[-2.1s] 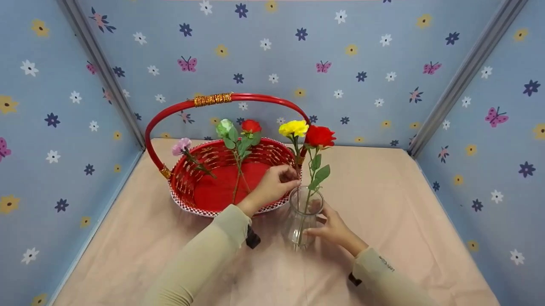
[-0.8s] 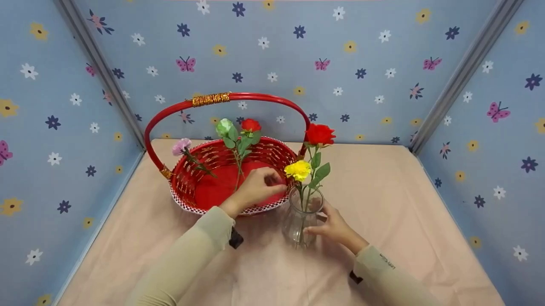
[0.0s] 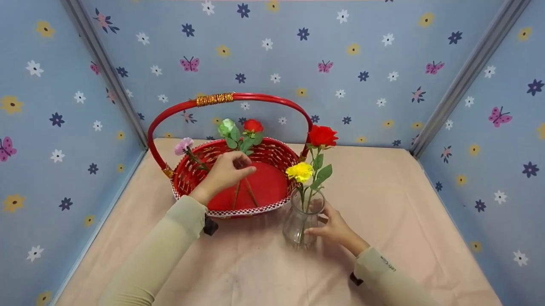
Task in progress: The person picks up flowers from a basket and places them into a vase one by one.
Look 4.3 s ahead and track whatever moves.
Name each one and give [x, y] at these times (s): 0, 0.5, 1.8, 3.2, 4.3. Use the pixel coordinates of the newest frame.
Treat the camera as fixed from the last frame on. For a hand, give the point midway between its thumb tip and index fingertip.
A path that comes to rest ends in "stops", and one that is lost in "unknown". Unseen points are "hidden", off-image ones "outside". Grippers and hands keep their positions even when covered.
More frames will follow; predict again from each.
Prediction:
red rose with leafy stem: [253, 128] [253, 128] [253, 128] [253, 127] [250, 109]
left hand: [248, 164] [242, 167] [235, 175] [233, 181] [232, 171]

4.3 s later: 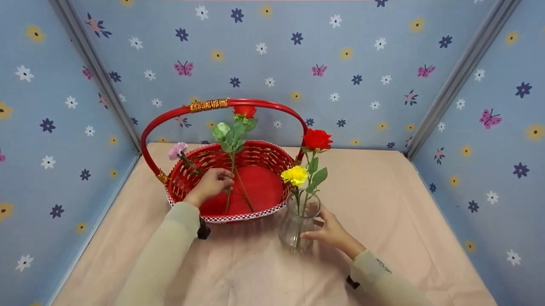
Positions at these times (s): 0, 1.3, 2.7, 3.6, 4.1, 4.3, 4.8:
red rose with leafy stem: [244, 113] [288, 128] [300, 86] [266, 71] [249, 80] [252, 82] [253, 88]
left hand: [227, 176] [227, 181] [261, 171] [282, 158] [281, 158] [281, 161] [281, 164]

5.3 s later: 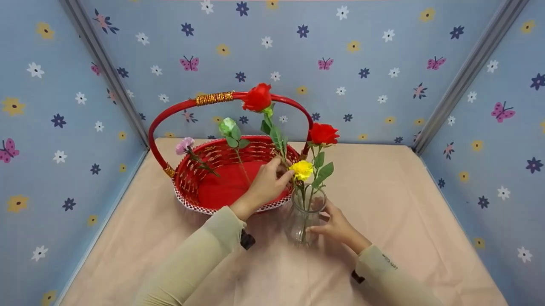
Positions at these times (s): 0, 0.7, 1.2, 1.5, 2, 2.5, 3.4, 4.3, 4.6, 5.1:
red rose with leafy stem: [258, 99] [260, 117] [274, 121] [287, 118] [285, 124] [269, 144] stops
left hand: [288, 166] [284, 177] [294, 178] [297, 179] [300, 182] [287, 186] [257, 181] [248, 171] [248, 167] [245, 165]

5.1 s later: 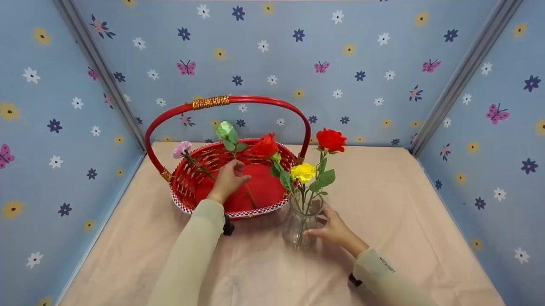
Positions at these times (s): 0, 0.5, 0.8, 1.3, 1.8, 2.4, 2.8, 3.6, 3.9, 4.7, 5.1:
pale green rose: [225, 130] [225, 130] [225, 129] [225, 129] [230, 123] [228, 116] [222, 117] [225, 107] [227, 102] [240, 106] [253, 112]
left hand: [242, 168] [241, 175] [241, 178] [243, 179] [239, 177] [239, 175] [238, 169] [232, 162] [228, 159] [226, 165] [227, 170]

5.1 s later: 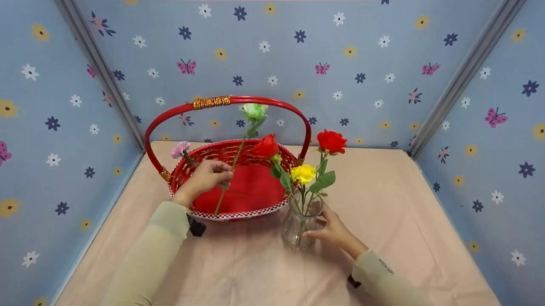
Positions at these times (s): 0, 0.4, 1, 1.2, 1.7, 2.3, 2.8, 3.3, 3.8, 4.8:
pale green rose: [254, 112] [264, 115] [288, 125] [289, 124] [289, 120] [286, 89] [292, 81] [296, 67] [301, 58] [309, 65]
left hand: [227, 170] [228, 173] [230, 174] [230, 173] [231, 168] [234, 162] [240, 161] [257, 160] [279, 159] [305, 162]

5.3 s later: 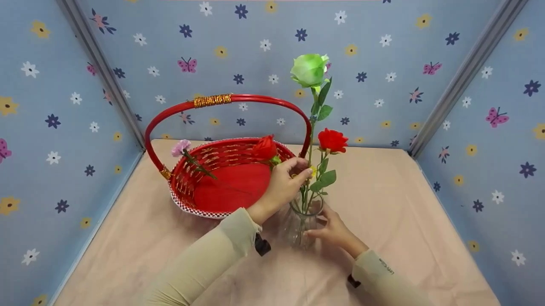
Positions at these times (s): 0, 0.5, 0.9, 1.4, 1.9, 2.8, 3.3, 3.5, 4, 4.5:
pale green rose: [309, 71] [307, 85] [311, 97] [313, 140] [309, 140] stops
left hand: [305, 165] [305, 172] [308, 177] [307, 179] [304, 180] [275, 184] [260, 182] [254, 181] [240, 178] [230, 173]

